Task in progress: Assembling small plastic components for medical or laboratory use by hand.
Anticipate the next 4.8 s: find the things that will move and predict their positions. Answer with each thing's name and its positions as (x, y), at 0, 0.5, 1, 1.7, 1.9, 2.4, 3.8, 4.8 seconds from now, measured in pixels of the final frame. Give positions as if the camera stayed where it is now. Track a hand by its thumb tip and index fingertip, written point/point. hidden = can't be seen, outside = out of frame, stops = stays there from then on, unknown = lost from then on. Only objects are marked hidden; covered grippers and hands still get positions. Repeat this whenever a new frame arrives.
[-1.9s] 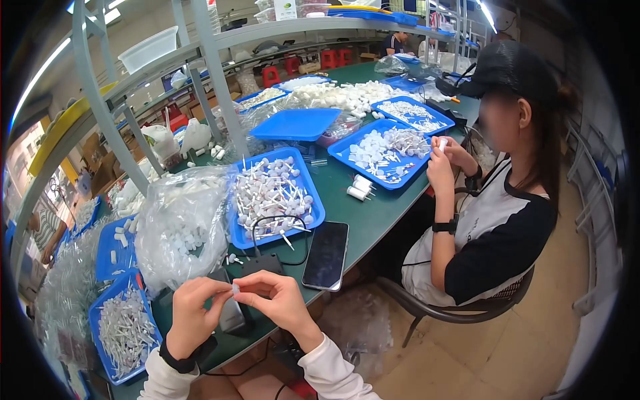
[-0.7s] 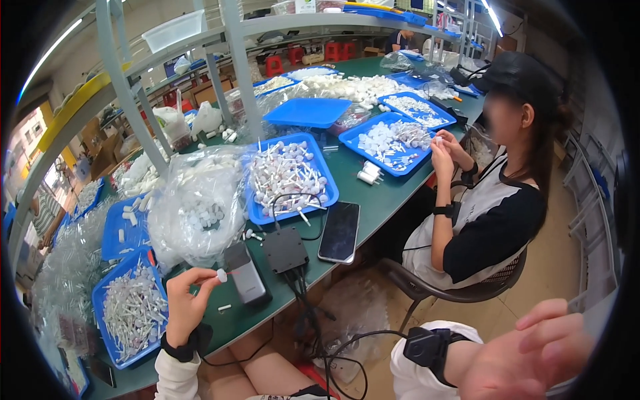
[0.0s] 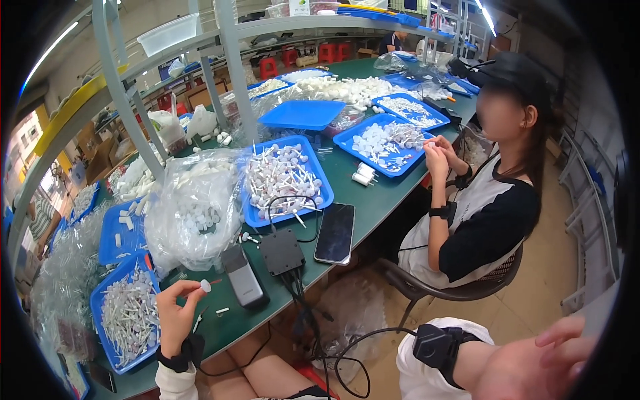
translucent round cap with white stem: (205, 286) (215, 291) (210, 315) (204, 353) (191, 352) hidden hidden hidden
left hand: (200, 290)/(200, 287) (209, 299)/(211, 295) (251, 326)/(254, 322) (203, 359)/(205, 357) (192, 359)/(190, 352) (132, 338)/(126, 330) (140, 329)/(141, 329) (145, 328)/(146, 324)

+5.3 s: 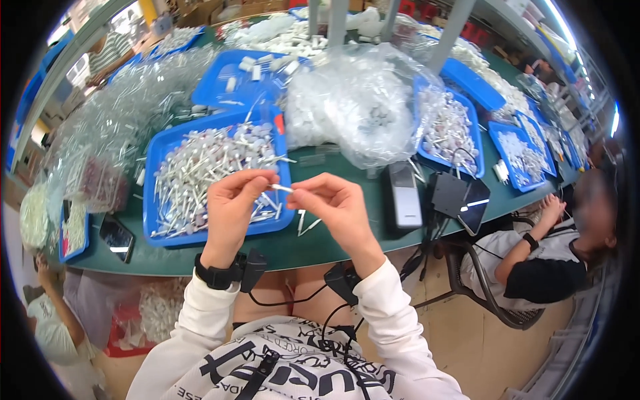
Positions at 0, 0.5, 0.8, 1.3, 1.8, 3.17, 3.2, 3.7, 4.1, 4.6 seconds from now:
translucent round plastic cap: hidden hidden hidden hidden (355, 212) (377, 232) (377, 231) (369, 236) (368, 235) (352, 236)
left hand: (262, 182)/(268, 167) (253, 168)/(274, 163) (272, 186)/(281, 184) (282, 199)/(280, 203) (327, 206)/(331, 210) (364, 237)/(366, 231) (363, 236)/(365, 231) (356, 239)/(357, 235) (353, 242)/(357, 237) (331, 238)/(337, 231)
right hand: (300, 193)/(295, 187) (378, 125)/(378, 123) (372, 128)/(371, 123) (387, 109)/(387, 102) (358, 224)/(355, 204) (378, 245)/(381, 221) (376, 246)/(380, 221) (371, 247)/(373, 224) (371, 245)/(372, 224) (354, 246)/(355, 226)

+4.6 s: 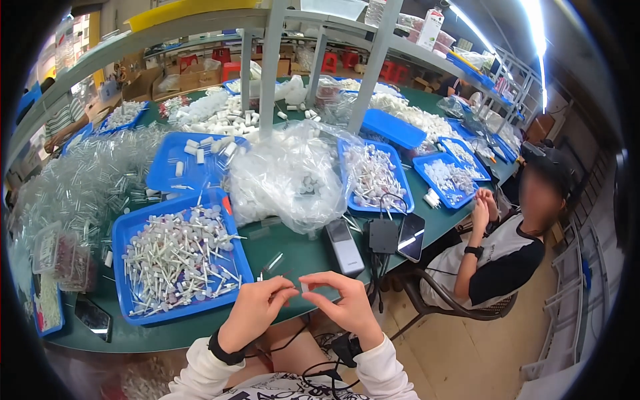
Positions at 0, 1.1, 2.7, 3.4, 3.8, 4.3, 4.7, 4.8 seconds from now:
thin white stem with red wire: hidden (305, 296) (208, 268) hidden hidden hidden hidden hidden
translucent round plastic cap: (305, 288) (314, 296) (217, 257) hidden hidden hidden hidden hidden
left hand: (288, 293)/(291, 287) (300, 298)/(306, 296) (179, 306)/(170, 291) (177, 299)/(176, 293) (166, 289)/(161, 283) (189, 243)/(188, 233) (191, 240)/(193, 234) (196, 243)/(200, 237)
right hand: (309, 295)/(305, 279) (320, 302)/(316, 289) (221, 265)/(215, 251) (194, 273)/(192, 271) (193, 263)/(190, 260) (194, 248)/(193, 237) (308, 160)/(307, 156) (314, 172)/(313, 169)

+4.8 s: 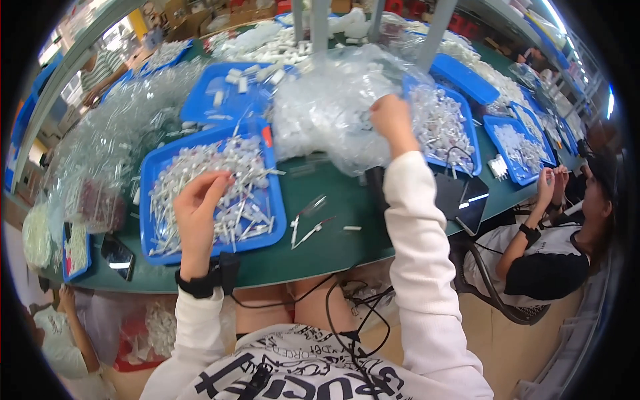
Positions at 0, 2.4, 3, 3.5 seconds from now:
translucent round plastic cap: hidden (330, 240) (337, 250) (318, 253)
left hand: (220, 181)/(226, 174) outside (297, 258)/(302, 255) (297, 261)/(298, 256)
right hand: (371, 111)/(370, 107) (327, 251)/(330, 231) (334, 263)/(332, 232) (316, 269)/(315, 240)

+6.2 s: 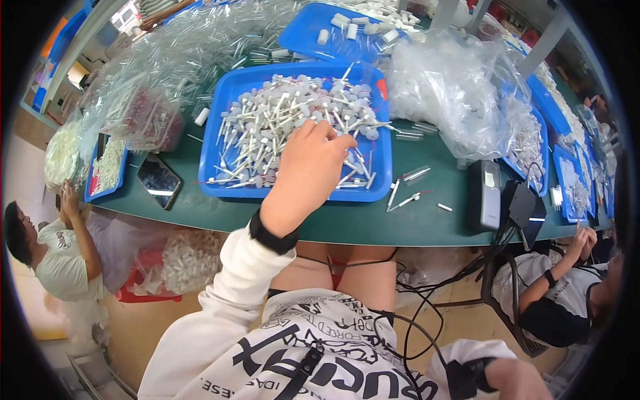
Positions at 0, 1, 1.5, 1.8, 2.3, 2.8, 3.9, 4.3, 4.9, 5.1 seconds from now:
thin white stem with red wire: hidden hidden hidden hidden hidden (365, 161) (388, 203) (417, 200) hidden hidden
translucent round plastic cap: hidden hidden hidden hidden hidden hidden hidden (442, 198) (439, 212) (432, 214)
left hand: (332, 152)/(337, 143) (347, 114)/(345, 106) (315, 108)/(312, 112) (309, 139)/(303, 129) (369, 166)/(356, 163) (366, 150)/(360, 145) (398, 184)/(408, 176) (411, 206)/(419, 214) (411, 221)/(415, 217) (402, 224)/(409, 218)

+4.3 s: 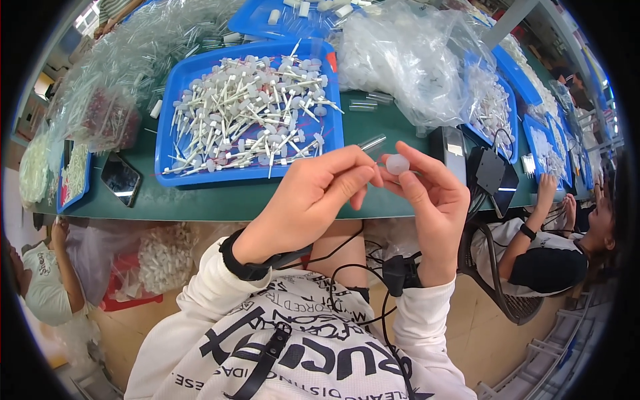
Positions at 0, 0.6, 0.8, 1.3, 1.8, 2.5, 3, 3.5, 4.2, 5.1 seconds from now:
thin white stem with red wire: (368, 168) hidden hidden hidden (348, 196) (336, 193) (327, 195) hidden hidden hidden
translucent round plastic cap: (397, 164) (393, 179) (386, 181) (377, 186) (376, 185) (352, 194) (335, 191) (324, 184) hidden hidden
left hand: (361, 174)/(373, 182) (363, 190)/(367, 186) (355, 194)/(360, 187) (344, 201)/(348, 195) (336, 202)/(363, 171) (326, 194)/(333, 190) (309, 206)/(314, 195) (303, 199)/(307, 184) (203, 172)/(201, 166) (197, 156)/(191, 146)
right hand: (403, 175)/(400, 148) (388, 194)/(398, 162) (382, 196)/(392, 166) (373, 201)/(380, 174) (371, 201)/(380, 174) (353, 203)/(355, 183) (336, 203)/(338, 185) (326, 197)/(326, 172) (302, 122)/(293, 107) (256, 133)/(254, 128)

